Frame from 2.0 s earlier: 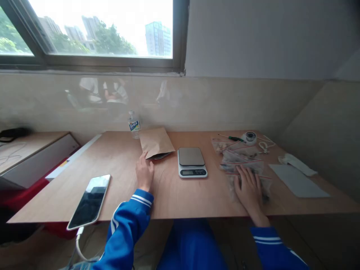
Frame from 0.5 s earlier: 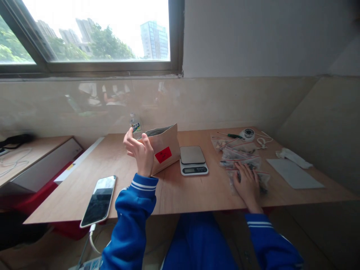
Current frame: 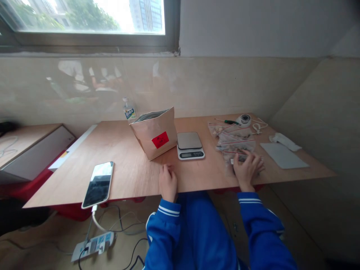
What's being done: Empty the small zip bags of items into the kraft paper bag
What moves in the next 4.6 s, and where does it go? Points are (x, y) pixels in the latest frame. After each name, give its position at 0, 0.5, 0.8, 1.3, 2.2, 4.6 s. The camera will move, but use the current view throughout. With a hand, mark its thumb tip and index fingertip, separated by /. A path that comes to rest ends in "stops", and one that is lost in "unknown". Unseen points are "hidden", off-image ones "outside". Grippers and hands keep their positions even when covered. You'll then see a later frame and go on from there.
small clear zip bag: (244, 163) (244, 165) (185, 166) (172, 181) (178, 182) (164, 158)
left hand: (171, 168)/(173, 167) (172, 171)/(174, 170) (177, 172)/(179, 169) (178, 173)/(178, 180) (186, 179)/(185, 186) (161, 156)/(165, 151)
right hand: (237, 154)/(244, 151) (237, 159)/(238, 157) (191, 170)/(187, 163) (180, 181)/(177, 177) (189, 173)/(188, 175) (165, 164)/(157, 155)

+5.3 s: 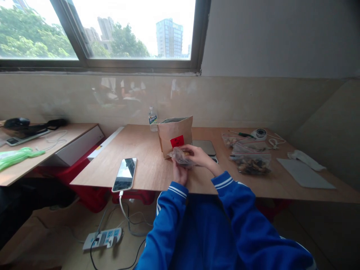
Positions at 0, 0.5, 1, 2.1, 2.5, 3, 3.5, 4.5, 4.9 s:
right hand: (186, 157)/(179, 150) (179, 120)/(177, 111) (178, 128)/(170, 124) (176, 124)/(171, 119) (177, 125)/(170, 125) (185, 149)/(179, 152) (182, 167)/(176, 160) (184, 157)/(181, 158) (182, 164)/(176, 160)

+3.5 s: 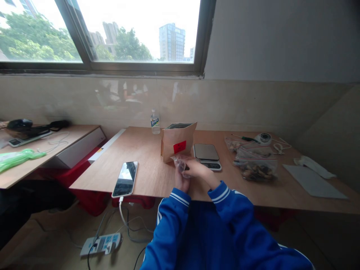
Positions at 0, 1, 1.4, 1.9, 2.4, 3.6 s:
right hand: (185, 172)/(178, 165) (187, 162)/(184, 163) (185, 170)/(178, 165) (188, 158)/(183, 152) (187, 115)/(188, 106) (192, 152)/(185, 156)

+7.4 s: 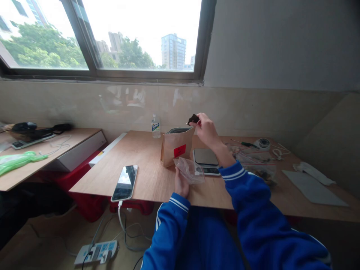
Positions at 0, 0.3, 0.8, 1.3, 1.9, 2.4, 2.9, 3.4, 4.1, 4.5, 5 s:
small clear zip bag: (189, 170) (189, 172) (189, 170) (195, 177) (215, 187) (181, 179) (176, 178) (176, 177) (176, 177) (175, 178) (197, 176)
small clear zip bag with dark and tan pieces: (262, 175) (262, 175) (262, 175) (262, 175) (262, 175) (262, 175) (262, 175) (261, 171) (227, 187) (241, 194) (245, 195)
left hand: (178, 166)/(184, 162) (178, 166)/(183, 163) (178, 166)/(184, 163) (183, 166)/(185, 163) (207, 188)/(200, 177) (175, 180)/(168, 175) (171, 192)/(177, 183) (189, 185)/(189, 175) (197, 186)/(199, 176) (168, 188)/(163, 185) (187, 186)/(182, 181)
right hand: (191, 125)/(191, 124) (181, 129)/(181, 130) (183, 129)/(183, 123) (201, 168)/(199, 169) (223, 179)/(222, 179) (236, 187)/(234, 180) (239, 188)/(239, 180) (249, 182)/(250, 173) (243, 178)/(242, 171) (252, 184)/(263, 182) (202, 183)/(198, 178)

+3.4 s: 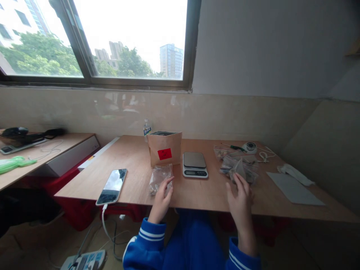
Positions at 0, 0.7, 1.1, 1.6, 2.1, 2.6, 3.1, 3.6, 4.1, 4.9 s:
small clear zip bag: (160, 179) (160, 179) (162, 181) (179, 178) (183, 191) (185, 191) (179, 186) (154, 178) (161, 178) (182, 180)
small clear zip bag with dark and tan pieces: (239, 173) (206, 188) (223, 196) stops
left hand: (173, 187)/(174, 178) (180, 187)/(182, 178) (155, 191)/(150, 189) (170, 187)/(167, 183) (171, 188)/(167, 190) (173, 190)/(173, 191) (167, 187)/(164, 189) (143, 184)/(140, 186) (151, 184)/(149, 186) (171, 188)/(171, 177)
right hand: (228, 183)/(231, 174) (220, 179)/(221, 173) (233, 185)/(244, 183) (185, 185)/(182, 180) (175, 187)/(174, 186) (173, 189)/(176, 191) (180, 182)/(180, 183) (173, 143)/(173, 145) (176, 144)/(173, 135) (191, 179)/(191, 182)

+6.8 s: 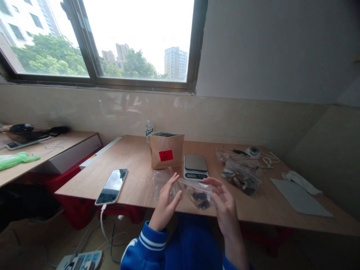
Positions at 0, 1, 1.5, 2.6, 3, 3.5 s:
small clear zip bag with dark and tan pieces: (194, 194) (175, 183) (174, 183) (187, 189) (173, 175) (163, 176)
left hand: (180, 192)/(178, 176) (185, 194)/(185, 191) (180, 190)/(181, 197) unknown
right hand: (208, 191)/(208, 180) (184, 189)/(181, 187) (182, 190)/(181, 193) (204, 182)/(200, 183) (193, 184)/(190, 174) (169, 171)/(161, 169)

